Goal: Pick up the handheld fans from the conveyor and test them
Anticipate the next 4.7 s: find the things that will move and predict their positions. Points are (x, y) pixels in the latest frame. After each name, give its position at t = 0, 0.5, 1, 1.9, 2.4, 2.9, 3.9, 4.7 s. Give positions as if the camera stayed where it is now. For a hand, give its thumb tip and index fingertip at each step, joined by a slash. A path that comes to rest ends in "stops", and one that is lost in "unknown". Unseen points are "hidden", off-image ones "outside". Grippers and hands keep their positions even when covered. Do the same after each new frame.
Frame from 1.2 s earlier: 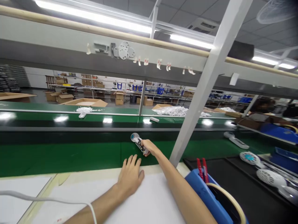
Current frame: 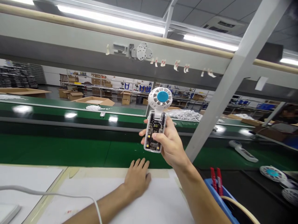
white handheld fan with blue center: (156, 120) (160, 118) (163, 118) (165, 136) (160, 133) (153, 130) (157, 153) (141, 154)
left hand: (149, 172)/(148, 162) (149, 172)/(146, 161) (148, 172)/(144, 164) (149, 173)/(146, 164) (150, 173)/(146, 162) (149, 173)/(146, 160) (148, 173)/(139, 155) unknown
right hand: (152, 133)/(155, 116) (155, 132)/(159, 106) (157, 131)/(158, 108) (163, 123)/(157, 119) unknown

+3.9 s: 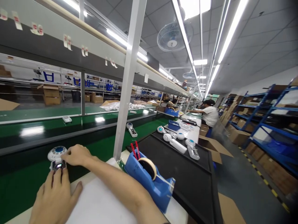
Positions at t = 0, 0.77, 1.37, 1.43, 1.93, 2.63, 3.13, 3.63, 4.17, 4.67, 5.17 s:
white handheld fan with blue center: (132, 130) (132, 130) (132, 130) (132, 130) (112, 134) (87, 136) (45, 115) outside outside outside outside
right hand: (61, 157)/(66, 157) (79, 149)/(77, 149) (86, 143)/(88, 139) (91, 141)/(94, 134) (99, 147)/(106, 135) (92, 135)/(89, 138) (68, 126)/(75, 116) (46, 141)/(48, 119) (38, 144)/(43, 119) (40, 142)/(44, 113) (37, 143)/(44, 112)

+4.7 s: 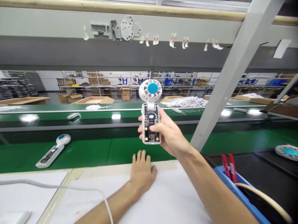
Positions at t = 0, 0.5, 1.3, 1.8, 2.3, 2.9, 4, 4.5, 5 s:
white handheld fan with blue center: (151, 113) (152, 112) hidden hidden (147, 139) (141, 143) (48, 153) stops

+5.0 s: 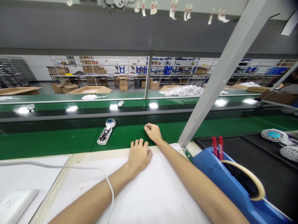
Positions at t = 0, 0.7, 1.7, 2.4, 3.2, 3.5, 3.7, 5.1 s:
left hand: (149, 149)/(147, 147) (149, 149)/(148, 146) (149, 149)/(150, 143) (149, 149)/(149, 145) (149, 149)/(145, 140) (149, 149)/(149, 140) (149, 149)/(148, 145) (149, 149)/(147, 145)

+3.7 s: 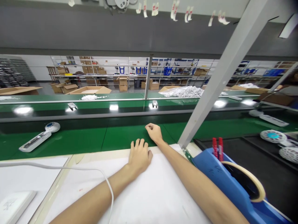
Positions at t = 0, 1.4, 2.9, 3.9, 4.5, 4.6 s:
left hand: (149, 150)/(147, 146) (149, 150)/(147, 146) (149, 150)/(149, 141) (149, 150)/(150, 139) (149, 150)/(148, 146) (149, 150)/(148, 144)

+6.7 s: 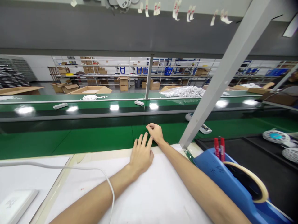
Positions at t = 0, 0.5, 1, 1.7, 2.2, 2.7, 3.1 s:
white handheld fan with blue center: (200, 126) (200, 126) (200, 126) (200, 126) (200, 126) (164, 126) (157, 125)
left hand: (150, 151)/(152, 137) (150, 150)/(150, 139) (150, 150)/(150, 140) (150, 150)/(150, 140) (150, 150)/(149, 141) (150, 149)/(147, 146) (150, 150)/(151, 142)
right hand: (148, 127)/(146, 129) (148, 127)/(146, 128) (148, 127)/(146, 128) (148, 127)/(146, 129) (148, 127)/(146, 128) (152, 124)/(151, 122) (155, 132)/(158, 129)

